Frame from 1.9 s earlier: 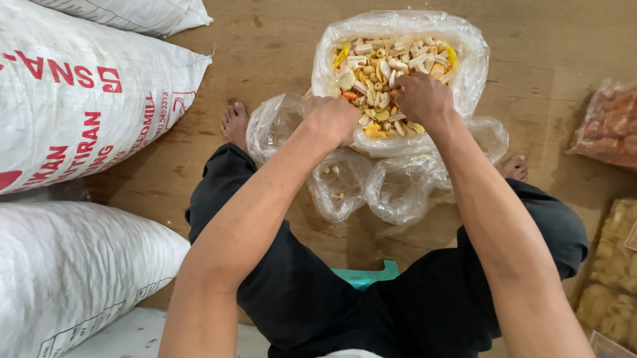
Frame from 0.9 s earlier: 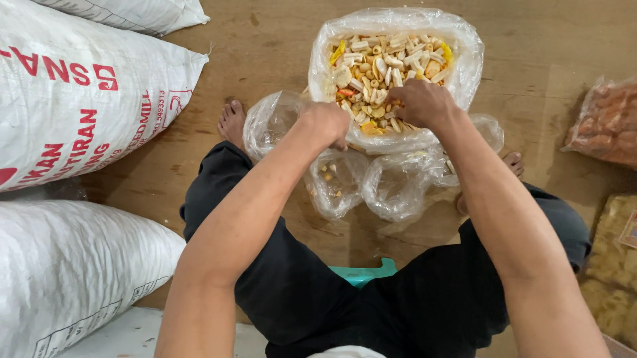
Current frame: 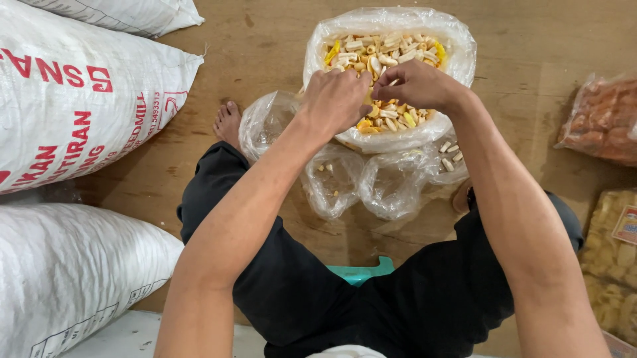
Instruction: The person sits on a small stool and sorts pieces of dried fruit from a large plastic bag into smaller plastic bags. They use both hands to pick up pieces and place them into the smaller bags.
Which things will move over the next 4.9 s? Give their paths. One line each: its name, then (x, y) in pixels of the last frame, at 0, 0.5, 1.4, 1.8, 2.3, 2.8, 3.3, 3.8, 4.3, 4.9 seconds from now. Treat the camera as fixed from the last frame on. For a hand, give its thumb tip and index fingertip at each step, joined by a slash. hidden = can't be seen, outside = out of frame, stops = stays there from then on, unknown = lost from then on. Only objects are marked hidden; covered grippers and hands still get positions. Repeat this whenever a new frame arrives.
left hand: (370, 110)/(355, 86) (365, 111)/(352, 95) (353, 141)/(347, 125) (346, 137)/(342, 123) (351, 134)/(346, 122) (357, 128)/(356, 117) (357, 129)/(365, 117) (362, 130)/(369, 127) (366, 109)/(367, 114) (300, 111)/(296, 113)
right hand: (374, 94)/(377, 102) (372, 92)/(372, 104) (408, 133)/(416, 133) (396, 115)/(387, 105) (389, 120)/(387, 114) (403, 114)/(412, 105) (483, 128)/(469, 124) (462, 123)/(460, 118) (434, 113)/(428, 109) (381, 109)/(370, 104)

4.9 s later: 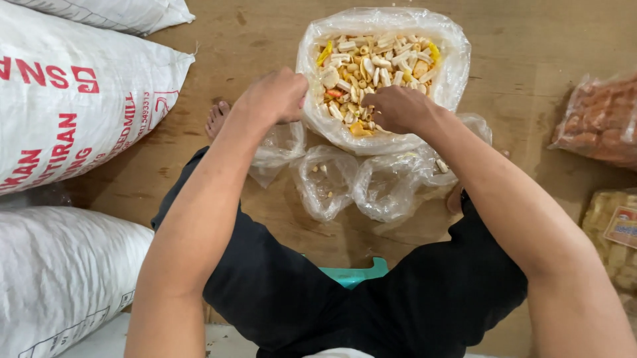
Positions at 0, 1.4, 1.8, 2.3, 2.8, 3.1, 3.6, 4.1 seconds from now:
pale yellow dried fruit wedge: hidden (345, 88) (344, 86) (318, 91) hidden hidden hidden (261, 129)
whitish dried fruit stick: hidden hidden hidden hidden hidden hidden (338, 105) (362, 102)
left hand: (292, 114)/(288, 117) (337, 96)/(337, 78) (307, 88)/(318, 95) (295, 103)/(291, 107) (316, 92)/(318, 102) (320, 88)/(323, 97) (315, 106)/(309, 109) (338, 101)/(339, 105)
right hand: (375, 112)/(364, 106) (345, 77)/(349, 92) (347, 80)/(349, 91) (389, 88)/(390, 88) (392, 108)/(394, 118) (379, 98)/(387, 107) (380, 73)/(382, 82) (368, 108)/(363, 93)

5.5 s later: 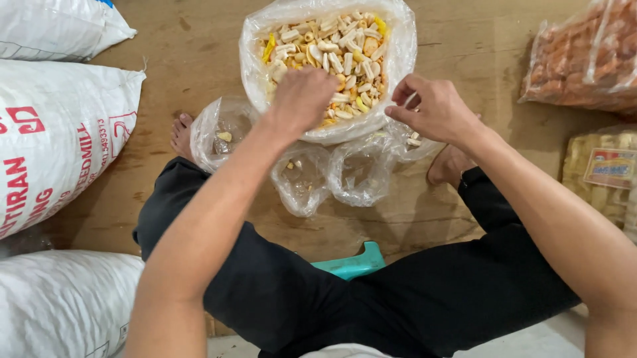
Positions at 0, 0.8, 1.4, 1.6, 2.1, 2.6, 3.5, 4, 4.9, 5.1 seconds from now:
left hand: (321, 98)/(323, 101) (311, 86)/(318, 101) (295, 97)/(297, 111) (291, 96)/(298, 110) (349, 92)/(362, 81) (328, 116)/(331, 108) (358, 100)/(357, 87) (326, 121)/(326, 121) (366, 89)/(363, 90) (359, 108)/(356, 104)
right hand: (393, 113)/(398, 101) (431, 97)/(429, 92) (371, 85)/(371, 87) (367, 89)/(370, 89) (369, 96)/(373, 97) (422, 105)/(426, 103) (375, 96)/(376, 86) (420, 111)/(417, 100) (365, 97)/(375, 94) (392, 109)/(410, 109)

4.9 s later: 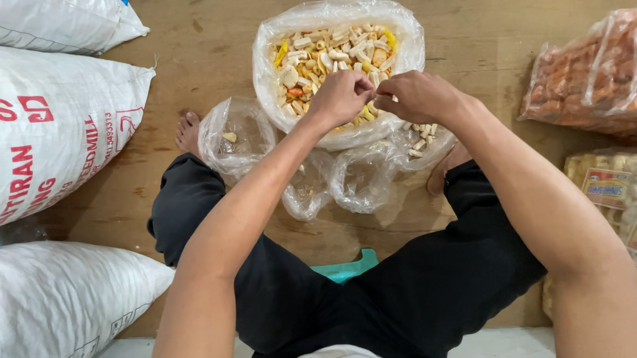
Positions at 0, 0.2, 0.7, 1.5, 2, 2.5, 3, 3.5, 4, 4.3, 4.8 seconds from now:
left hand: (377, 96)/(374, 97) (369, 114)/(366, 110) (360, 124)/(352, 120) (349, 126)/(358, 120) (344, 130)/(348, 127) (336, 133)/(338, 131) (333, 132)/(336, 127) (332, 117)/(339, 103) (364, 118)/(382, 94) (348, 105)/(353, 80) (345, 107)/(350, 86)
right hand: (377, 104)/(386, 101) (402, 116)/(419, 117) (423, 109)/(428, 106) (432, 115)/(434, 115) (376, 108)/(381, 100) (373, 113)/(382, 108) (381, 108)/(382, 103) (361, 98)/(369, 98) (413, 116)/(413, 108) (420, 88)/(416, 97) (381, 90)/(379, 97)

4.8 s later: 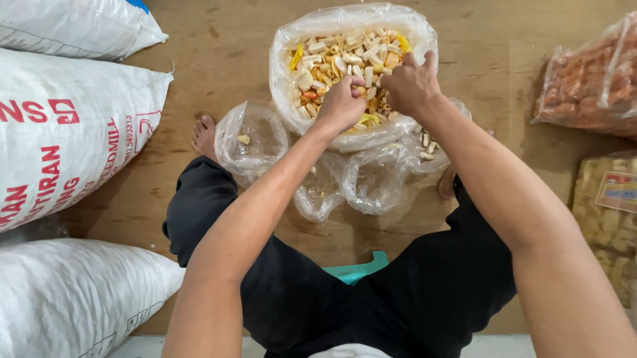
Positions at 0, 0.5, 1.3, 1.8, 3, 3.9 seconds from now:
left hand: (359, 107)/(364, 86) (368, 115)/(389, 83) (363, 106)/(377, 84) (358, 104)/(370, 80) (355, 103)/(370, 89) (334, 114)/(342, 107)
right hand: (394, 91)/(392, 98) (410, 116)/(402, 107) (389, 101)/(386, 102) (389, 90)/(380, 83) (382, 108)/(383, 104) (347, 144)/(346, 135)

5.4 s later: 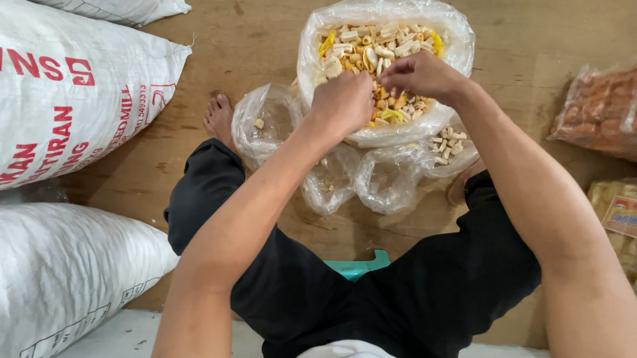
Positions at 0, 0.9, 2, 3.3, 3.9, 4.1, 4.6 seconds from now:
left hand: (355, 103)/(361, 103) (362, 112)/(360, 103) (347, 142)/(349, 139) (343, 151)/(347, 140) (349, 136)/(353, 130) (353, 123)/(354, 121) (347, 104)/(350, 110)
right hand: (383, 85)/(381, 90) (369, 103)/(363, 95) (393, 104)/(391, 103) (377, 120)/(382, 116) (377, 125)/(383, 125) (374, 116)/(384, 118) (363, 95)/(366, 110)

